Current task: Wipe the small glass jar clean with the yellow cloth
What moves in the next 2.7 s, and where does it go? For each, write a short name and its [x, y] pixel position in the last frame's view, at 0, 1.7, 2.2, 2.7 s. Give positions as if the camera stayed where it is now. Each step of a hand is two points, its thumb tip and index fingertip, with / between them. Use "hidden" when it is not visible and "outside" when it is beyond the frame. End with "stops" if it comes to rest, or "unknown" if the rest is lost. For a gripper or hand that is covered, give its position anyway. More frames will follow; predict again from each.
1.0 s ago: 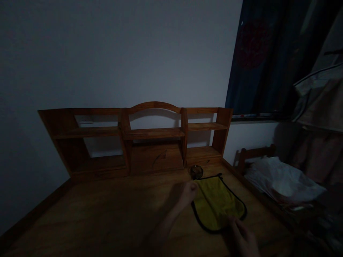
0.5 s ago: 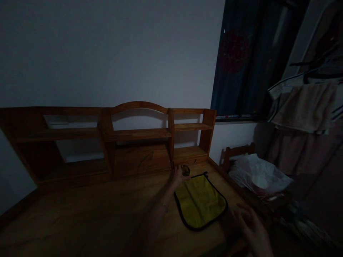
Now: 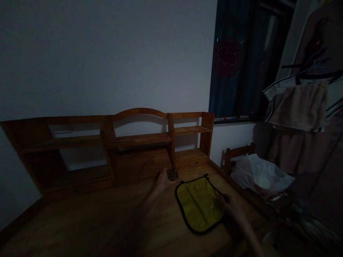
small glass jar: [172, 174] hidden [86, 199] [85, 200]
yellow cloth with black trim: [200, 204] outside outside outside
right hand: [219, 197]/[218, 197] outside/[112, 228] [148, 201]/[149, 193] [147, 195]/[152, 207]

